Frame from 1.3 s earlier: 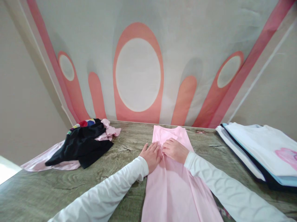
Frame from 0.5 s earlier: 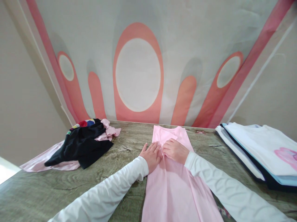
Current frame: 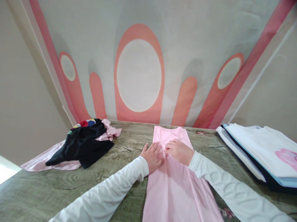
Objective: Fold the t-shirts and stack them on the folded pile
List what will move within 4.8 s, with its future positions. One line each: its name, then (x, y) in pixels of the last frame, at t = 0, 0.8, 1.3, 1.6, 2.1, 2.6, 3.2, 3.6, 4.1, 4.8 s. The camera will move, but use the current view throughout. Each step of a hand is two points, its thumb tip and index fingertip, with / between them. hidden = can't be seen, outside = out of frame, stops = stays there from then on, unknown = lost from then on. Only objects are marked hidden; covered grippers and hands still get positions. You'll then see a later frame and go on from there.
pink Snoopy t-shirt: (173, 173) (172, 173) (172, 167) (171, 164) (171, 162) (171, 165) (172, 163) stops
right hand: (168, 154)/(167, 155) (170, 161)/(164, 162) (173, 146)/(172, 137) (177, 139)/(177, 132) (177, 135)/(178, 128) (177, 136)/(175, 131) (182, 133)/(180, 131) (183, 134)/(181, 131) (179, 135)/(176, 131) (174, 136)/(172, 136)

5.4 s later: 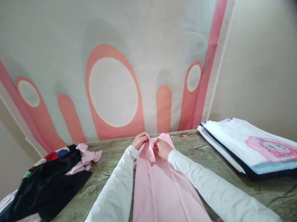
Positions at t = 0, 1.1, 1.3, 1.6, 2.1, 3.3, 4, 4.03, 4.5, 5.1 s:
left hand: (148, 139)/(149, 139) (144, 141)/(145, 140) (144, 142)/(145, 140) (145, 142)/(145, 140) (154, 144)/(155, 141) (150, 146)/(151, 143) (151, 146)/(145, 139) (150, 146)/(144, 139) (148, 146)/(143, 139) (148, 152)/(146, 144)
right hand: (154, 149)/(155, 148) (160, 142)/(158, 142) (158, 146)/(157, 143) (155, 150)/(154, 143) (157, 140)/(158, 146) (160, 147)/(157, 148) (163, 152)/(159, 148) (163, 152)/(159, 148) (161, 144)/(162, 137) (168, 151)/(165, 143)

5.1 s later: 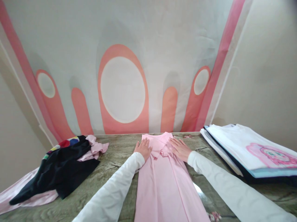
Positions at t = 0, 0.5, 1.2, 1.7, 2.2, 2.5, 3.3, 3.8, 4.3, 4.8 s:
pink Snoopy t-shirt: (163, 176) (165, 184) (165, 187) (164, 184) (165, 184) (161, 153) stops
left hand: (151, 147)/(150, 140) (155, 164)/(154, 151) outside outside/(159, 216) (147, 192)/(154, 194) (147, 139)/(149, 140) (149, 144)/(149, 139) (148, 145)/(143, 137) (170, 175)/(167, 159) (170, 183)/(168, 166)
right hand: (171, 149)/(168, 141) (171, 167)/(166, 155) outside (203, 216)/(187, 206) (198, 189)/(190, 189) (176, 143)/(173, 144) (171, 141)/(174, 143) (174, 140)/(175, 138) stops

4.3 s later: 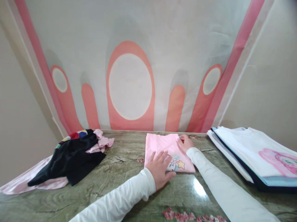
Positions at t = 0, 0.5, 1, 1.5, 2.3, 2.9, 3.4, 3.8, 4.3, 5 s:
pink Snoopy t-shirt: (167, 153) (166, 153) (165, 152) (158, 149) (156, 146) (155, 145) (155, 145) (155, 145) stops
left hand: (174, 173)/(172, 158) (174, 182)/(172, 165) (154, 164)/(161, 159) (139, 153)/(145, 144) (156, 169)/(161, 157) (151, 166)/(156, 157) (157, 169)/(157, 157) (164, 174)/(159, 158) (152, 158)/(153, 150) (139, 148)/(140, 143)
right hand: (179, 140)/(180, 138) (180, 140)/(180, 137) (184, 140)/(182, 137) (180, 139)/(177, 137) (178, 142)/(178, 139) (177, 142)/(176, 140) (179, 142)/(176, 141) (163, 154)/(159, 145) (170, 147)/(169, 140) (148, 176)/(144, 165)

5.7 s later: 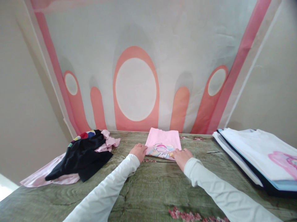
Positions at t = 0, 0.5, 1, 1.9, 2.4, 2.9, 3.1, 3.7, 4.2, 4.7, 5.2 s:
pink Snoopy t-shirt: (163, 144) (166, 152) (167, 152) (168, 150) (168, 148) (168, 147) (168, 148) (167, 148) (168, 148) (168, 148) (170, 149)
left hand: (146, 151)/(148, 149) (174, 185)/(173, 176) (147, 158)/(150, 148) (145, 153)/(147, 149) (152, 161)/(156, 160) (151, 161)/(160, 154) (153, 159)/(161, 153) (154, 162)/(164, 158) (154, 163)/(165, 159) (155, 162)/(164, 158) (151, 160)/(161, 155)
right hand: (175, 156)/(175, 156) (188, 145)/(184, 143) (184, 145)/(182, 140) (184, 174)/(179, 174) (196, 166)/(192, 165) (191, 164)/(191, 156) (189, 164)/(190, 154) (190, 160)/(189, 151) (196, 163)/(190, 151) (198, 161)/(194, 160) (196, 167)/(194, 170)

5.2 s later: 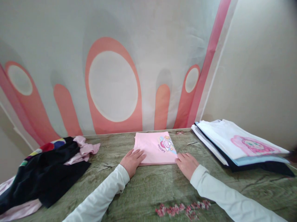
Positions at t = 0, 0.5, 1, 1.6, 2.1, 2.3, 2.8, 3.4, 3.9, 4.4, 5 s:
pink Snoopy t-shirt: (155, 148) (154, 153) (155, 152) (156, 153) (156, 154) (156, 154) (161, 163) (162, 162) (161, 161) (160, 162) (156, 162)
left hand: (136, 162)/(146, 156) (149, 174)/(157, 164) (155, 176)/(158, 169) (162, 185)/(164, 168) (164, 192)/(165, 172) (161, 188)/(163, 172) (162, 187)/(163, 168) (161, 177)/(163, 165) (157, 145)/(156, 139) (151, 145)/(150, 138) (171, 170)/(167, 151)
right hand: (179, 162)/(177, 164) (175, 163)/(167, 160) (169, 187)/(165, 163) (168, 171)/(164, 156) (174, 161)/(171, 150) (174, 163)/(174, 153) (171, 166)/(168, 159) (172, 146)/(171, 139) (172, 147)/(171, 139) (174, 144)/(174, 137) (178, 152)/(180, 150)

